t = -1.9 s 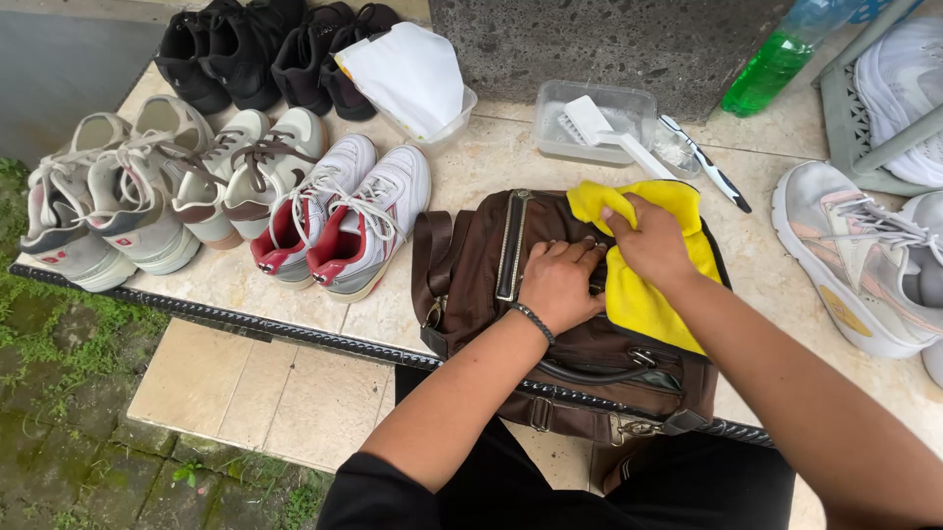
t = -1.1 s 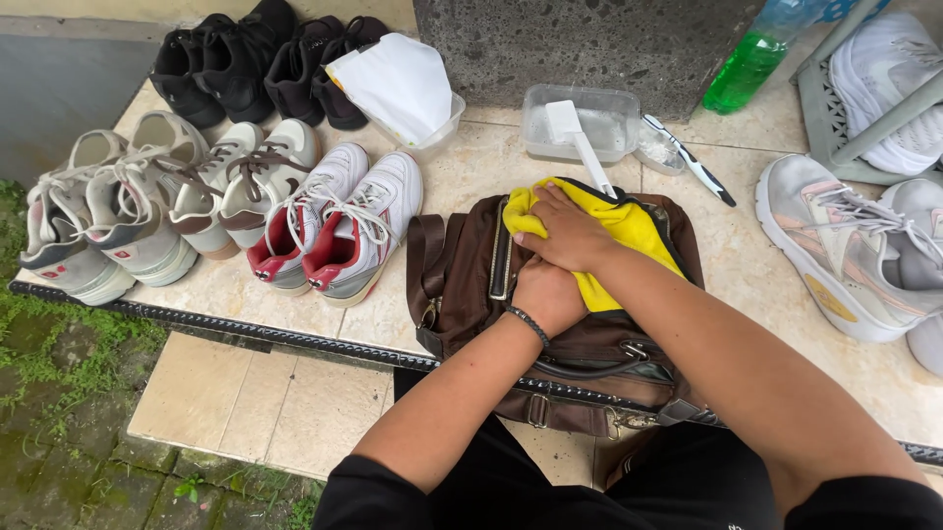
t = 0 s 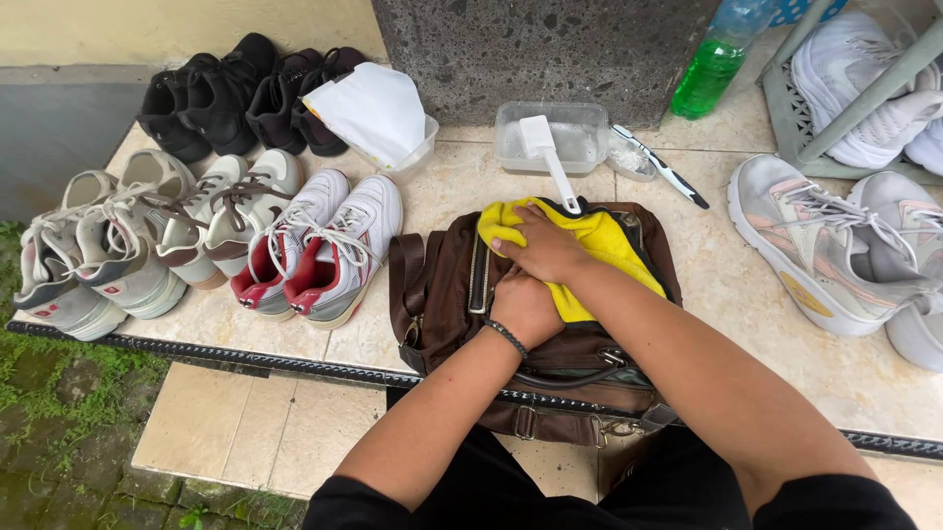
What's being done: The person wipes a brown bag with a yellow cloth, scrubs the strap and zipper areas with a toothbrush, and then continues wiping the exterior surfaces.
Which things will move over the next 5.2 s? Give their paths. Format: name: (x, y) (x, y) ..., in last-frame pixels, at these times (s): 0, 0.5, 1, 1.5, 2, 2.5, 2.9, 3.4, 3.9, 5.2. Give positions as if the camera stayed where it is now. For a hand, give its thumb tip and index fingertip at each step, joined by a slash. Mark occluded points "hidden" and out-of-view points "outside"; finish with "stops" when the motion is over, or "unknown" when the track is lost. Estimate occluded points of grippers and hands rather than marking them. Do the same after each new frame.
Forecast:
yellow cloth: (581, 255) (577, 263) (627, 298) (676, 302) (527, 295) (520, 327) (511, 289) (485, 275) (494, 324) (488, 305)
left hand: (569, 296)/(557, 290) (573, 295)/(552, 286) (572, 296)/(565, 274) (475, 247)/(483, 232) (529, 249)/(519, 230) (517, 311)/(510, 297) (539, 264)/(516, 229) (486, 220)/(465, 202) (534, 308)/(535, 289) (548, 270)/(539, 270)
right hand: (491, 243)/(505, 234) (512, 241)/(530, 215) (609, 283)/(605, 266) (708, 263)/(679, 287) (599, 240)/(593, 214) (596, 246)/(583, 220) (599, 246)/(584, 222) (603, 236)/(588, 218) (608, 229)/(590, 216) (611, 231)/(593, 221)

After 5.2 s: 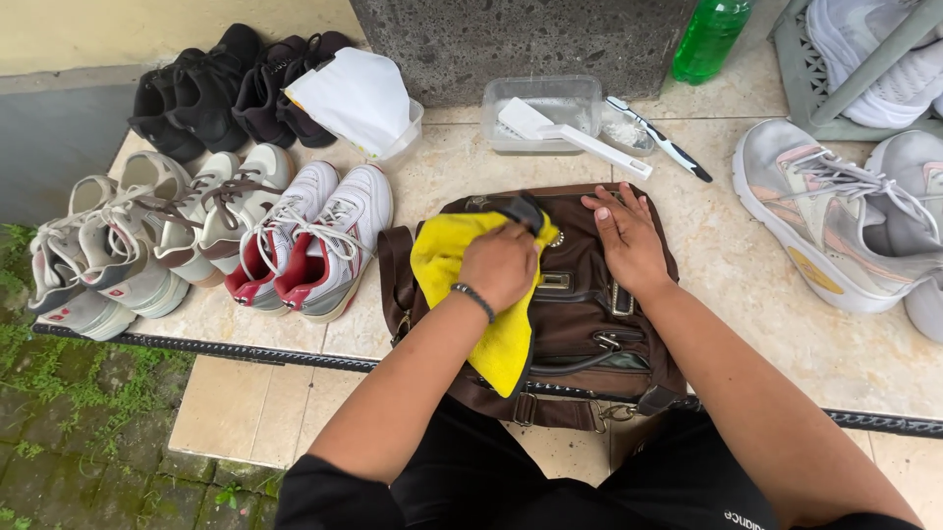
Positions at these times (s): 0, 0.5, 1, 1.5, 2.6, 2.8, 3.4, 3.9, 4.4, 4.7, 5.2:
yellow cloth: (479, 289) (491, 269) (492, 276) (484, 296) (517, 303) (509, 274) (521, 295) (533, 306) (560, 279) stops
left hand: (538, 251)/(530, 251) (551, 236)/(540, 206) (544, 249)/(539, 225) (519, 240)/(519, 255) (575, 275)/(575, 278) (521, 205)/(532, 186) (532, 276)/(547, 248) (517, 264)/(532, 240) (514, 278)/(497, 244) (514, 280)/(490, 250) (512, 277)/(487, 250)
right hand: (601, 208)/(583, 197) (600, 208)/(583, 196) (602, 207)/(583, 196) (604, 205)/(585, 195) (643, 194)/(609, 185) (645, 195)/(610, 186) (620, 191)/(609, 184) (567, 246)/(577, 228) (545, 216)/(549, 185) (499, 208)/(506, 193) (582, 222)/(576, 207)

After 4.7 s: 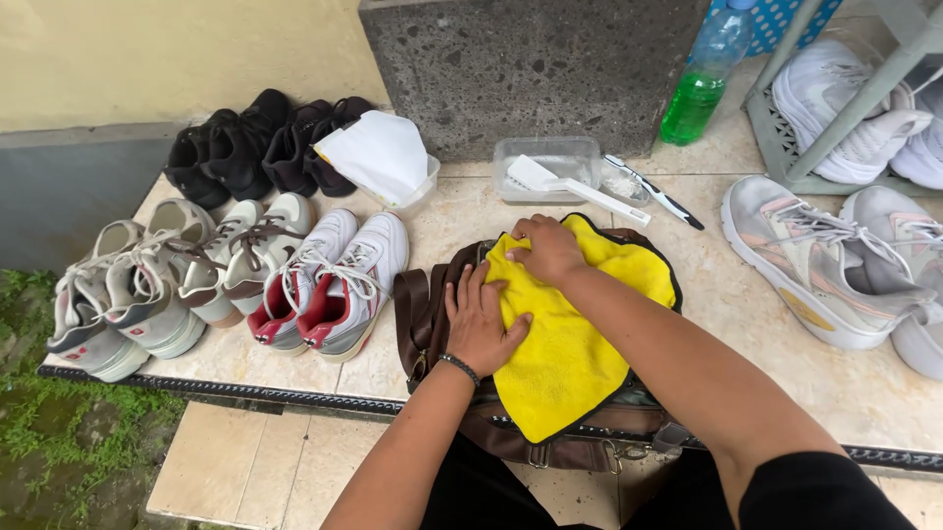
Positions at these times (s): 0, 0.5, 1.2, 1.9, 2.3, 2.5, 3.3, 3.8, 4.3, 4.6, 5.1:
yellow cloth: (572, 324) (571, 319) (565, 324) (563, 321) (560, 327) (562, 322) (556, 337) (554, 340) (570, 319) (571, 323) (575, 335)
left hand: (528, 318)/(505, 290) (526, 315)/(502, 290) (521, 313)/(496, 289) (576, 331)/(534, 281) (579, 333)/(540, 285) (576, 330)/(538, 285) (575, 333)/(540, 290) (573, 333)/(538, 293) (592, 335)/(560, 288) (586, 334)/(565, 294) (590, 305)/(558, 286)
right hand: (510, 253)/(516, 238) (588, 265)/(582, 252) (571, 289)/(572, 268) (574, 286)/(597, 254) (575, 293)/(590, 260) (568, 281)/(585, 255) (585, 329)/(582, 299) (595, 328)/(591, 305) (595, 271)/(615, 247) (615, 291)/(627, 267) (622, 368)/(622, 328)

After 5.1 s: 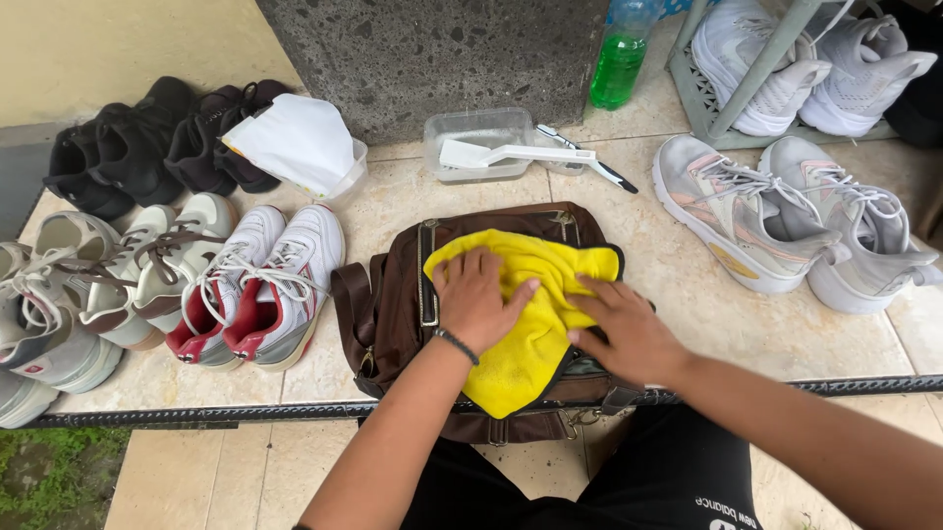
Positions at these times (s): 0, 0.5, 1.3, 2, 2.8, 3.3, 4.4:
yellow cloth: (522, 312) (534, 303) (540, 305) (541, 312) (541, 310) (543, 309) (543, 325)
left hand: (532, 281)/(501, 264) (562, 276)/(554, 267) (561, 278)/(541, 244) (559, 282)/(543, 256) (557, 284)/(545, 264) (557, 285)/(544, 263) (565, 318)/(552, 292)
right hand: (569, 339)/(566, 300) (568, 338)/(563, 301) (579, 260)/(576, 240) (578, 274)/(583, 256) (593, 299)/(587, 285) (572, 259)/(575, 247) (603, 345)/(606, 322)

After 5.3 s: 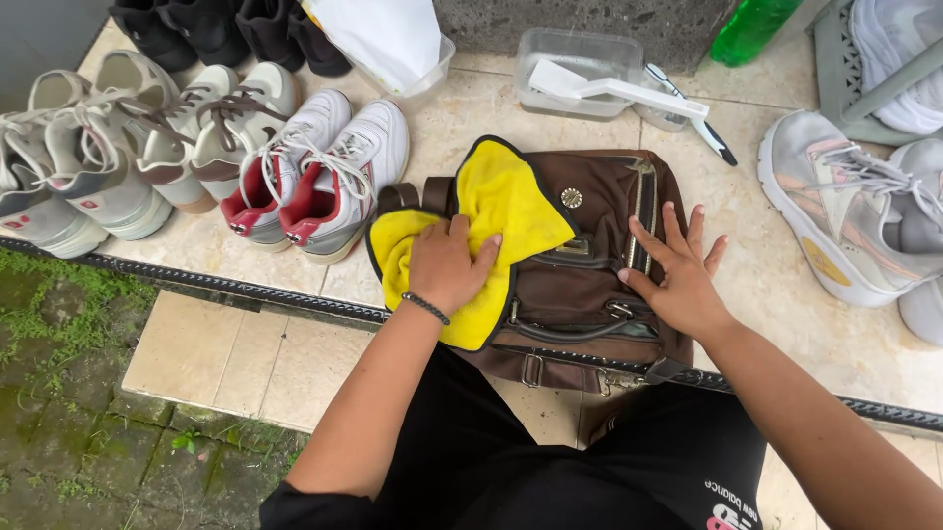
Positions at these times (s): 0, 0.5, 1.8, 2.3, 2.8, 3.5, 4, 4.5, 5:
yellow cloth: (466, 241) (502, 243) (475, 219) (470, 217) (472, 218) (469, 217) stops
left hand: (499, 236)/(465, 224) (541, 247)/(556, 223) (548, 263)/(553, 204) (554, 252)/(547, 195) (537, 263)/(545, 199) (537, 262)/(536, 203) (548, 266)/(552, 229) stops
right hand: (621, 275)/(630, 219) (621, 274)/(632, 220) (576, 274)/(571, 237) (576, 262)/(571, 242) (572, 266)/(567, 252) (564, 267)/(562, 239) (557, 279)/(556, 247) (563, 262)/(557, 253) (561, 260)/(562, 253)

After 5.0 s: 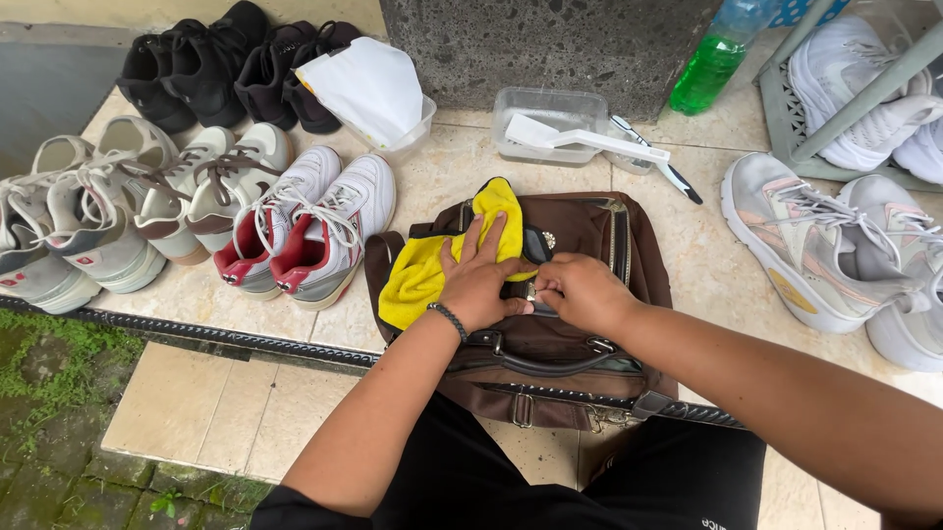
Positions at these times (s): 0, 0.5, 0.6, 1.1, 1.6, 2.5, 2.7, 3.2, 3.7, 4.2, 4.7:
yellow cloth: (448, 259) (455, 261) (469, 253) (559, 283) (578, 306) (570, 312) (567, 314) (573, 302) (582, 308) stops
left hand: (533, 309)/(530, 267) (514, 291)/(513, 260) (494, 282)/(482, 258) (476, 275)/(460, 258) (526, 336)/(519, 273) (534, 257)/(517, 217) (525, 257)/(514, 216) (528, 257)/(513, 217) (556, 294)/(546, 260) (572, 384)/(585, 357) (532, 223)/(535, 200)
right hand: (543, 298)/(544, 292) (546, 259)/(544, 250) (525, 254)/(514, 227) (599, 262)/(587, 264) (608, 318)/(612, 301) (570, 266)/(551, 238) (560, 291)/(549, 255) (551, 265)/(552, 239) (560, 279)/(565, 250) (617, 289)/(631, 248) (610, 310)/(632, 253)

